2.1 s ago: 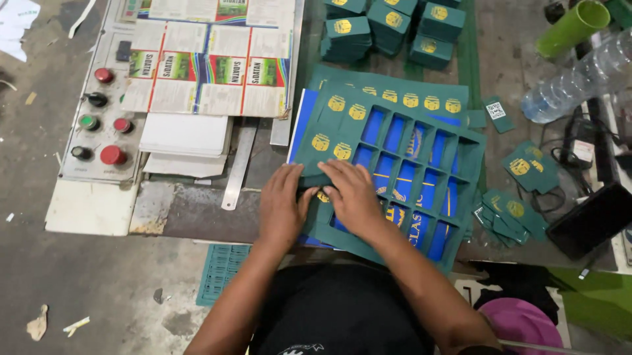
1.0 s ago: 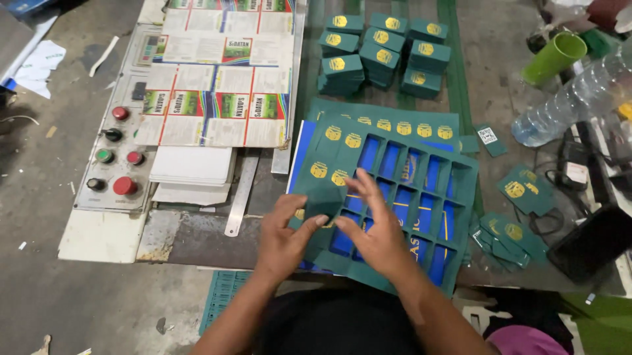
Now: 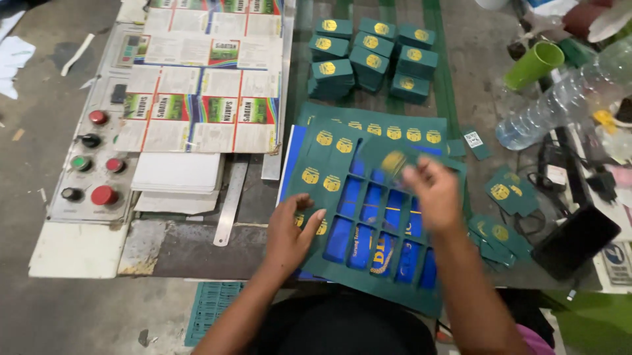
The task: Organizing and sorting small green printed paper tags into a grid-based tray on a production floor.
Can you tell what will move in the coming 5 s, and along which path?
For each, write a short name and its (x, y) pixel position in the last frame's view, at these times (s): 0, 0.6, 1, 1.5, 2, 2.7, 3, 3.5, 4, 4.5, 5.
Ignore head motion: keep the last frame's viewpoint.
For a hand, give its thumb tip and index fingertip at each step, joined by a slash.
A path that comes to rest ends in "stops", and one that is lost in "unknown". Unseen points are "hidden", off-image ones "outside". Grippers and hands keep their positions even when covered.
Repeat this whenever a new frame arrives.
bunch of green printed tags: (390, 161) (414, 78) (410, 85) stops
stack of green die-cut grid sheets: (373, 212) (373, 212) (373, 212) (373, 212) (373, 212) (373, 212) (373, 212) (382, 215) (383, 214) (383, 208) (385, 206)
left hand: (321, 214)/(306, 195) (315, 220)/(304, 203) (314, 218)/(304, 200) (314, 214)/(306, 197) (310, 206)/(306, 195) (325, 142)/(314, 127) (314, 128)/(301, 123) (329, 118)/(305, 121) (333, 116)/(317, 124) stops
right hand: (408, 173)/(410, 167) (432, 82)/(432, 89) (422, 92)/(428, 99) (436, 80)/(449, 80) (385, 210)/(374, 197) (358, 142)/(354, 140) (361, 143)/(353, 141) (355, 143)/(352, 141) (358, 127)/(353, 123) (369, 122)/(354, 124) (374, 124)/(352, 142)

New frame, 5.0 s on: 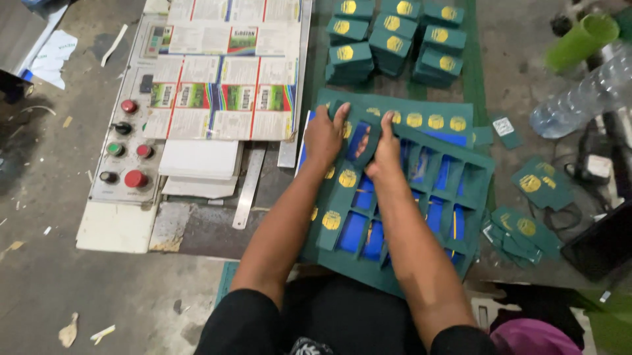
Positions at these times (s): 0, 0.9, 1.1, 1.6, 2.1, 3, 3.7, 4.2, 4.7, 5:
bunch of green printed tags: (359, 143) (366, 142) (367, 148) (360, 162) (326, 168) (316, 203) (324, 214) (337, 225) (336, 223) (336, 237)
left hand: (346, 104)/(329, 115) (367, 153)/(361, 133) (362, 165)/(356, 151) (364, 180)/(356, 171) (328, 165)/(325, 170) (311, 216)/(305, 193) (314, 218)/(288, 184) (329, 234)/(322, 215) (296, 207)/(322, 214) (300, 200)/(325, 222)
right hand: (394, 112)/(370, 132) (381, 116)/(367, 120) (383, 118)/(366, 130) (378, 121)/(362, 131) (372, 130)/(369, 123) (329, 214)/(321, 192) (343, 221)/(339, 200) (344, 240)/(348, 196) (347, 235)/(350, 216) (351, 251)/(351, 217)

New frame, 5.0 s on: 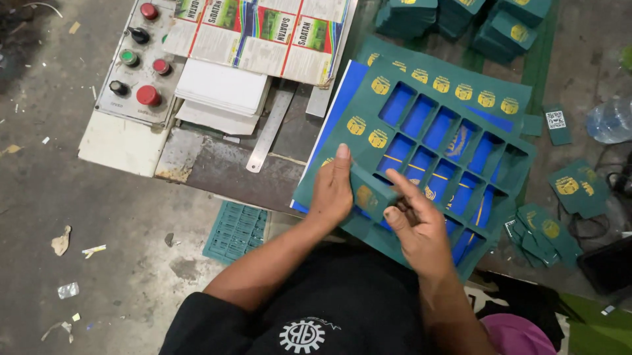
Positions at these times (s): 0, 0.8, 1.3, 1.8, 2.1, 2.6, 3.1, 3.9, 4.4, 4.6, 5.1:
bunch of green printed tags: (372, 193) (380, 194) (377, 191) (371, 198) (365, 194) (353, 192) (352, 191) (347, 194) stops
left hand: (341, 147)/(359, 175) (381, 183)/(367, 179) (339, 157)/(364, 172) (355, 158)/(364, 177) (355, 160)/(362, 183) (353, 160)/(359, 179) (352, 159)/(358, 177) (351, 159)/(355, 184) stops
right hand: (386, 211)/(392, 176) (379, 212)/(384, 193) (368, 208)/(387, 189) (383, 203)/(383, 181) (377, 194)/(375, 179) (366, 193)/(367, 177) (368, 192)/(368, 178) (369, 194)/(366, 187) (370, 198)/(368, 191) stops

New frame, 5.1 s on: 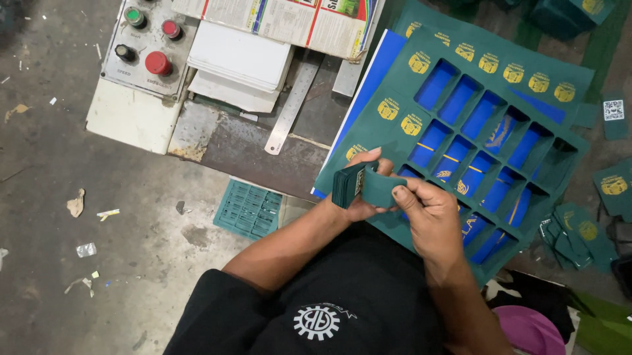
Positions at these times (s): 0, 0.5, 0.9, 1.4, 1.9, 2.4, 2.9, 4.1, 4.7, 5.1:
right hand: (397, 190)/(386, 186) (393, 193)/(384, 189) (396, 192)/(385, 188) (398, 191)/(384, 189) (377, 206)/(390, 179) (389, 198)/(391, 179) (386, 201)/(389, 180) (375, 204)/(385, 179) (393, 199)/(384, 176) (388, 195)/(391, 166)

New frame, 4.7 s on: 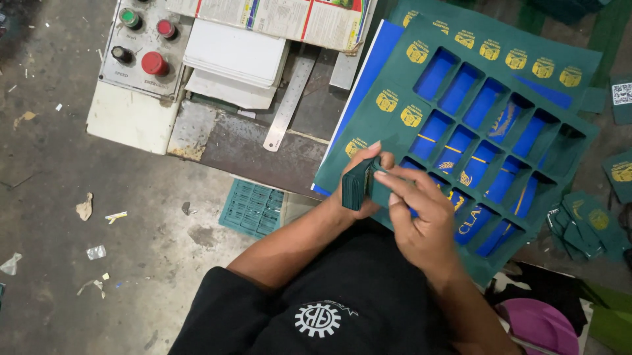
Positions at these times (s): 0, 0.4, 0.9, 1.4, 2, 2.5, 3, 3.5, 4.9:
left hand: (375, 143)/(382, 168) (377, 141)/(385, 167) (375, 142)/(381, 166) (373, 142)/(377, 170) (377, 142)/(384, 167) (377, 141)/(383, 167) (372, 141)/(376, 171) (372, 142)/(373, 178) (374, 144)/(375, 179)
right hand: (391, 196)/(380, 173) (386, 192)/(387, 162) (377, 197)/(381, 165) (373, 197)/(378, 167) (386, 192)/(392, 156) (387, 195)/(394, 158) (386, 197)/(399, 162) (397, 192)/(384, 197) (396, 194)/(387, 189)

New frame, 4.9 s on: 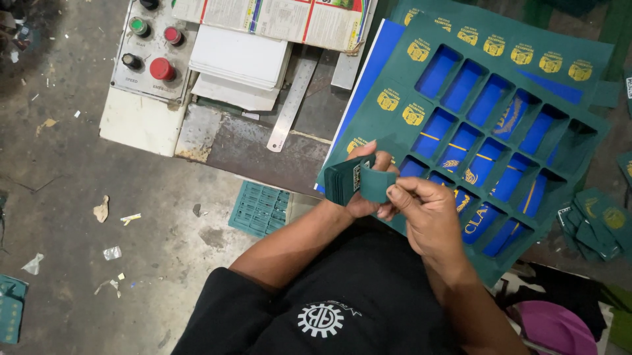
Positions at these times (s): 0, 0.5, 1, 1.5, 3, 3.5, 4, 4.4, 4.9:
bunch of green printed tags: (355, 181) (354, 181) (358, 185) (363, 183) (387, 175) (384, 173) (400, 177) (404, 200) (410, 205)
single green printed tag: hidden hidden hidden hidden hidden (610, 182) outside stops
left hand: (371, 141)/(371, 177) (370, 141)/(370, 178) (369, 140)/(375, 174) (370, 139)/(377, 170) (366, 133)/(383, 154) (373, 130)/(385, 147) (390, 128)/(399, 148) (404, 143)/(404, 173) (397, 142)/(403, 172)
right hand: (393, 191)/(384, 186) (393, 190)/(382, 188) (397, 189)/(392, 174) (380, 199)/(387, 169) (420, 179)/(426, 171) (612, 201)/(624, 196) (617, 222)/outside (440, 214)/(432, 190) (432, 207)/(433, 192)

